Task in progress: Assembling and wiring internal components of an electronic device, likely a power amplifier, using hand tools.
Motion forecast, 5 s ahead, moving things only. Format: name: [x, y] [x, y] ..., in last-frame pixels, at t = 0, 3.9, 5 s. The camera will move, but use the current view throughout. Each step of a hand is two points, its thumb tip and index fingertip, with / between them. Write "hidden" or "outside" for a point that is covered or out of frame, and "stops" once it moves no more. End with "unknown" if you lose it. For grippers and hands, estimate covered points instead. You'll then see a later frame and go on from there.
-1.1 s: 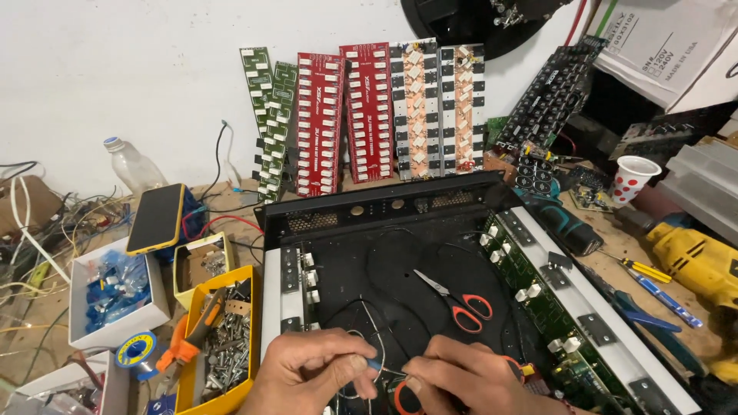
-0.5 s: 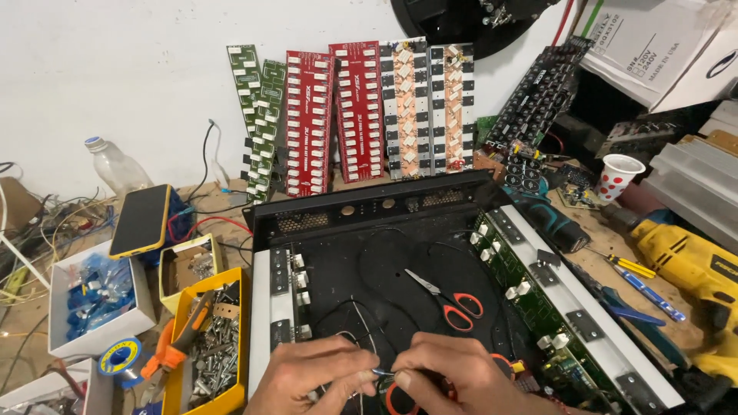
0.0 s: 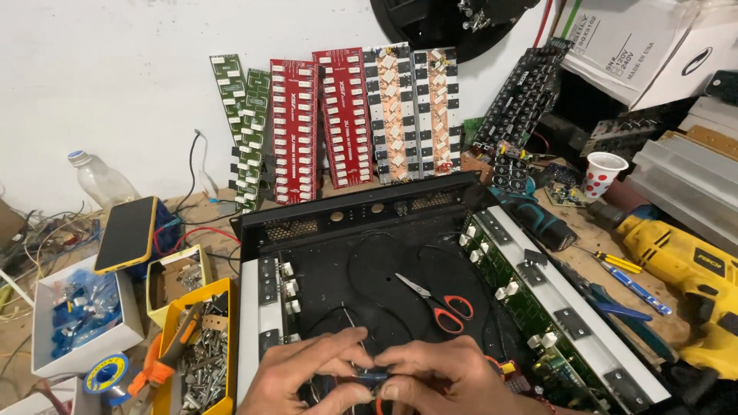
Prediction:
short black wire: [353, 379] [255, 404] [343, 396]
left hand: [362, 385]/[367, 329] [247, 403]/[268, 384] [332, 380]/[351, 383]
right hand: [395, 384]/[377, 352] [400, 407]/[369, 382] [390, 404]/[374, 381]

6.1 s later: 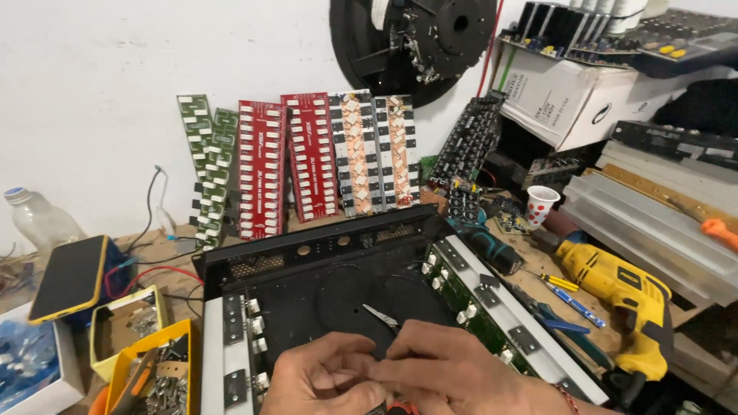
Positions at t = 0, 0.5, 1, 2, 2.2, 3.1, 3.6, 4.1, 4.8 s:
blue-handled wire cutters: [553, 319] [553, 319] [553, 319] [553, 319] [553, 319] [553, 319] [548, 314] [543, 310] [602, 225]
short black wire: hidden hidden hidden [392, 402] [391, 403] [397, 411] [378, 395] [362, 382] [353, 362]
small metal spade terminal: hidden hidden [419, 385] [410, 394] [410, 394] [413, 399] [391, 388] [374, 378] [363, 351]
left hand: [372, 378]/[369, 337] [409, 405]/[407, 365] outside/[401, 396] [403, 409]/[405, 394] [401, 413]/[404, 400] [403, 410]/outside unknown
right hand: [405, 387]/[378, 362] [419, 382]/[427, 400] [429, 380]/[406, 374] [426, 396]/[413, 374] [428, 394]/[413, 372] [430, 388]/[425, 383] [560, 273]/[549, 269] [566, 343]/[554, 328] [598, 252]/[578, 232]

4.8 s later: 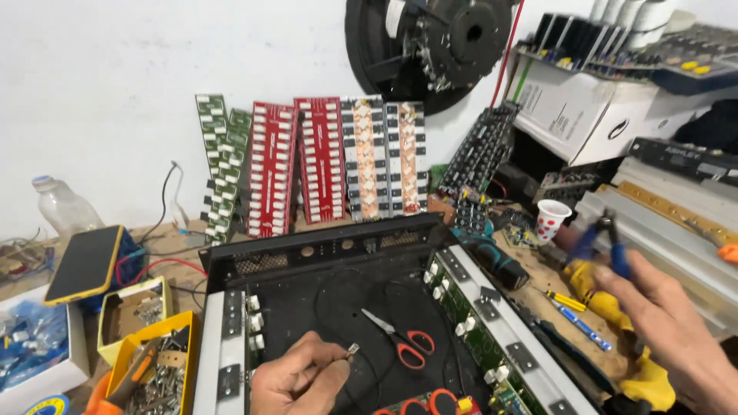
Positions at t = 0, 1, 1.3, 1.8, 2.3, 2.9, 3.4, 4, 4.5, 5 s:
blue-handled wire cutters: [602, 240] [338, 373] [375, 337] [378, 328] [405, 318] [406, 320] [407, 322] [407, 329] stops
short black wire: [343, 359] [321, 333] [334, 319] [355, 295] [359, 300] [366, 310] [368, 313] stops
small metal spade terminal: [353, 348] [327, 318] [364, 292] [362, 281] [369, 290] [376, 301] [378, 306] [382, 313] stops
left hand: [347, 363]/[352, 363] [326, 333]/[329, 332] [363, 305]/[371, 309] [358, 290]/[364, 298] [362, 300]/[367, 304] [370, 312]/[373, 315] [370, 315]/[377, 315] [373, 324]/[378, 319] stops
right hand: [595, 266]/[577, 245] [342, 373]/[349, 385] [375, 328]/[355, 322] [388, 354]/[355, 304] [396, 333]/[395, 289] [396, 336]/[394, 290] [396, 340]/[394, 292] [400, 345]/[396, 300] [397, 351]/[389, 304] [400, 351]/[393, 306]

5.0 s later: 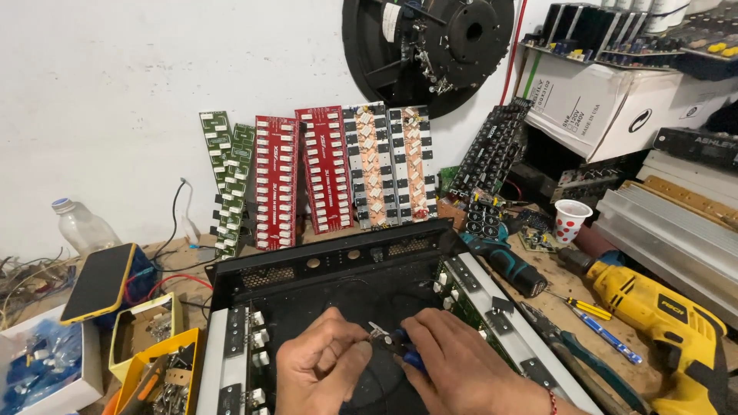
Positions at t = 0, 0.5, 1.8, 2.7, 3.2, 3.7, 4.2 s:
blue-handled wire cutters: [407, 350] [410, 353] [405, 367] [406, 370] [408, 370] [409, 368] [410, 364]
right hand: [402, 371]/[395, 323] [410, 379]/[401, 330] [398, 385]/[399, 338] [402, 389]/[400, 338] [402, 394]/[399, 342] [404, 386]/[398, 339] [414, 394]/[406, 342]

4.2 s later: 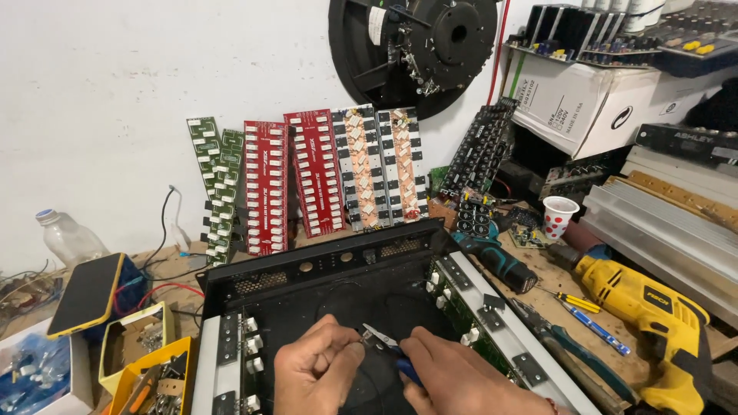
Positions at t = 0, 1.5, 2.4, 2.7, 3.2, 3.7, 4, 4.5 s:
blue-handled wire cutters: [402, 362] [560, 341] [554, 332] stops
short black wire: [357, 342] [339, 388] outside outside outside outside outside outside
small metal spade terminal: [367, 335] [350, 357] hidden hidden hidden hidden hidden hidden
left hand: [360, 343]/[366, 352] outside/[328, 401] outside/[331, 412] outside outside/[335, 407] outside outside outside
right hand: [406, 391]/[398, 340] [534, 344]/[532, 302] outside outside outside outside outside outside

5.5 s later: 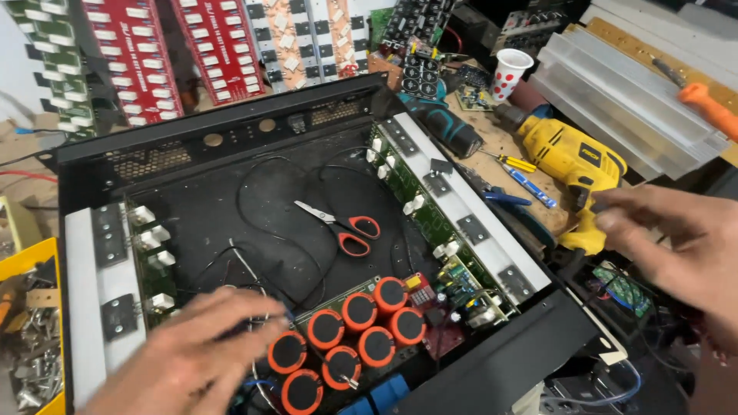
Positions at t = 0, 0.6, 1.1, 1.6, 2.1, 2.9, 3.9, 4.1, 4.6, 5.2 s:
large pliers with worn teal handles: [515, 212] [515, 212] [515, 212] [515, 212] [515, 212] [516, 209] [550, 103] [540, 112] [405, 215] [302, 240]
short black wire: [319, 354] [337, 369] [357, 343] [355, 338] [372, 344] [307, 282] [303, 244] [302, 242] [257, 204] [241, 224]
small metal spade terminal: [352, 383] [364, 391] [376, 384] [388, 377] [403, 370] [341, 270] [340, 237] [341, 233] [233, 180] [206, 179]
left hand: [255, 353]/[288, 334] [357, 394]/[341, 371] [347, 353]/[349, 358] [338, 332]/[342, 344] [333, 327]/[354, 322] [286, 304]/[298, 292] [269, 257]/[291, 258] [265, 254]/[291, 259] [283, 237]/[300, 254] [277, 237]/[290, 221]
right hand: [599, 221]/[594, 198] [577, 247]/[569, 234] [555, 258]/[550, 245] [560, 268]/[561, 251] [541, 287]/[542, 268] [529, 228]/[535, 206] [600, 78]/[534, 86] [576, 128]/[502, 162] [404, 206]/[385, 208] [354, 297]/[336, 215]

